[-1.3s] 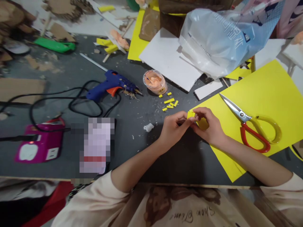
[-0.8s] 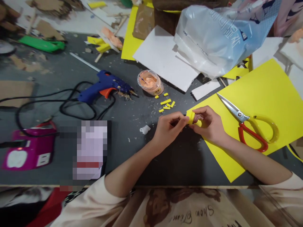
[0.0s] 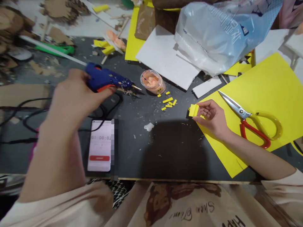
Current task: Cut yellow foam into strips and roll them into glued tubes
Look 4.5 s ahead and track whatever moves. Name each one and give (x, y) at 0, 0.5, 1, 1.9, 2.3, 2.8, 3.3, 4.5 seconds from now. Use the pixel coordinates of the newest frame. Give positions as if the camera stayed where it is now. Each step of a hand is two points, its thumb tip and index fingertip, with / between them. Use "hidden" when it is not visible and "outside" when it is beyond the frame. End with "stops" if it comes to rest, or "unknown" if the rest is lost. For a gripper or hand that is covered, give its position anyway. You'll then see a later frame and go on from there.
blue hot glue gun: (104, 79) (157, 97) (160, 100) (159, 99) (157, 98) (162, 101) (155, 96) (117, 80)
left hand: (111, 90)/(93, 74) (160, 111)/(148, 93) (158, 110)/(152, 103) (156, 107)/(150, 103) (156, 107)/(150, 101) (157, 109)/(153, 103) (156, 106)/(148, 96) (196, 118)/(183, 90)
right hand: (190, 119)/(198, 107) (193, 114)/(200, 104) (192, 114)/(200, 104) (191, 120)/(196, 109) (191, 120)/(195, 109) (194, 114)/(201, 103) (194, 116)/(200, 105) (194, 117)/(200, 106)

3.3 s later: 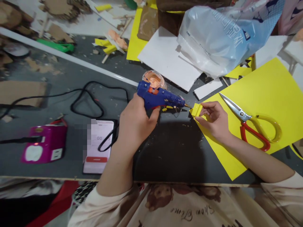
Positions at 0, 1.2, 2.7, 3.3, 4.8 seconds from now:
blue hot glue gun: (157, 97) (120, 79) stops
left hand: (157, 107)/(149, 97) (197, 120)/(185, 92) (195, 114)/(192, 113) (196, 115)/(192, 116) (193, 114)/(185, 110)
right hand: (195, 117)/(202, 106) (195, 118)/(201, 107) (197, 113)/(197, 115) (195, 118)/(196, 117) (196, 117)/(198, 101)

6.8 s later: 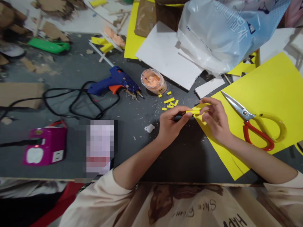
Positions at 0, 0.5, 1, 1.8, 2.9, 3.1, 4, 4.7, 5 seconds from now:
left hand: (192, 112)/(192, 112) (193, 114)/(194, 113) (195, 115)/(195, 115) (195, 117)/(195, 118) (196, 116)/(188, 117) (199, 120)/(197, 112) (195, 116)/(194, 114) (196, 117)/(195, 115) (196, 117)/(195, 116)
right hand: (201, 114)/(202, 101) (196, 117)/(196, 112) (197, 116)/(197, 116) (197, 117)/(196, 118) (198, 116)/(198, 117) (198, 116)/(197, 117) (197, 117)/(197, 108) (197, 116)/(196, 117) (198, 116)/(196, 117)

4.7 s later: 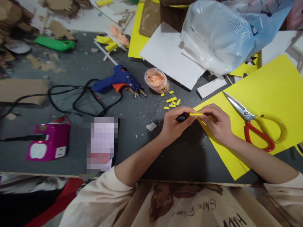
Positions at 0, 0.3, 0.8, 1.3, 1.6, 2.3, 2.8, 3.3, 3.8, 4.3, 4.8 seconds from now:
small rolled yellow foam piece: (196, 114) (197, 114) (198, 116) (199, 123) (197, 118) (198, 120) (195, 118) (196, 115) (197, 113) (198, 114) (197, 109)
thin yellow foam tube: (171, 100) (171, 100) (171, 100) (171, 100) (171, 100) (171, 100) (174, 101) (185, 105) (182, 106) (176, 100) (170, 95)
left hand: (198, 116)/(197, 115) (198, 116)/(197, 116) (199, 114)/(194, 121) (198, 116)/(189, 131) (196, 117)/(197, 123) (189, 109)/(192, 114) (175, 102)/(174, 102) (181, 104)/(188, 105) (186, 106)/(185, 108) (181, 102)/(185, 96) (193, 109)/(193, 115)
right hand: (199, 115)/(198, 116) (199, 115)/(198, 116) (197, 117)/(200, 120) (202, 120)/(202, 131) (196, 119)/(204, 129) (200, 116)/(204, 129) (197, 117)/(193, 118) (199, 114)/(194, 113) (199, 112)/(195, 112) (197, 114)/(198, 110) (201, 114)/(201, 109)

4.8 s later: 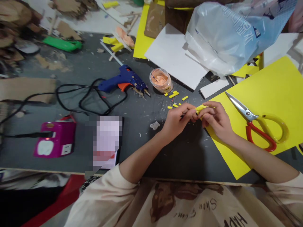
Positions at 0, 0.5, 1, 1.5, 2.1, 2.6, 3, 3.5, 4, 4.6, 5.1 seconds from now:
small rolled yellow foam piece: (200, 109) (193, 108) (215, 127) (195, 121) (196, 137) (192, 140) (183, 139) (174, 126) (202, 126) (192, 99) (196, 100)
scissors with red and yellow handles: (251, 117) (251, 115) (252, 112) (270, 115) (266, 93) (258, 90) stops
large yellow foam sheet: (261, 112) (261, 112) (262, 114) (237, 139) (236, 155) (234, 155) (226, 153) (223, 146) (251, 137) stops
left hand: (196, 108)/(196, 114) (195, 110)/(194, 111) (215, 125)/(213, 131) (192, 119)/(190, 124) (192, 136)/(192, 141) (189, 141)/(191, 142) (180, 141)/(182, 141) (175, 126)/(171, 126) (200, 127)/(199, 128) (191, 103)/(191, 104) (195, 102)/(196, 100)
right hand: (204, 114)/(204, 108) (228, 104)/(229, 93) (240, 105)/(241, 101) (255, 110)/(257, 103) (246, 92)/(247, 85) (236, 121)/(236, 117) (234, 117)/(234, 117) (250, 103)/(249, 103) (241, 102)/(240, 102) (205, 106)/(204, 109) (205, 104)/(200, 97)

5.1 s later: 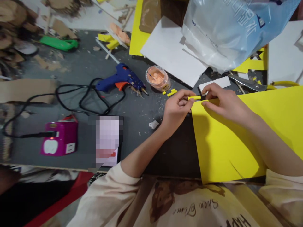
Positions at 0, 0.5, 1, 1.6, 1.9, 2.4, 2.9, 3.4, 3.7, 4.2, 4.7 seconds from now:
small rolled yellow foam piece: (195, 98) (196, 100) (197, 100) (197, 98) (197, 99) (197, 99) (197, 99) (198, 99) (198, 99) (198, 100) (179, 92)
left hand: (193, 100)/(195, 98) (195, 102)/(196, 99) (201, 104)/(192, 91) (199, 103)/(197, 96) (199, 102)/(197, 99) (198, 100)/(197, 99) (198, 100)/(198, 99) (197, 99)/(198, 100) (198, 99)/(198, 100) (197, 100)/(198, 99) (181, 94)/(181, 88)
right hand: (204, 103)/(199, 95) (202, 100)/(196, 100) (203, 99)/(198, 101) (203, 99)/(198, 101) (204, 99)/(198, 100) (205, 97)/(198, 99) (209, 100)/(209, 105) stops

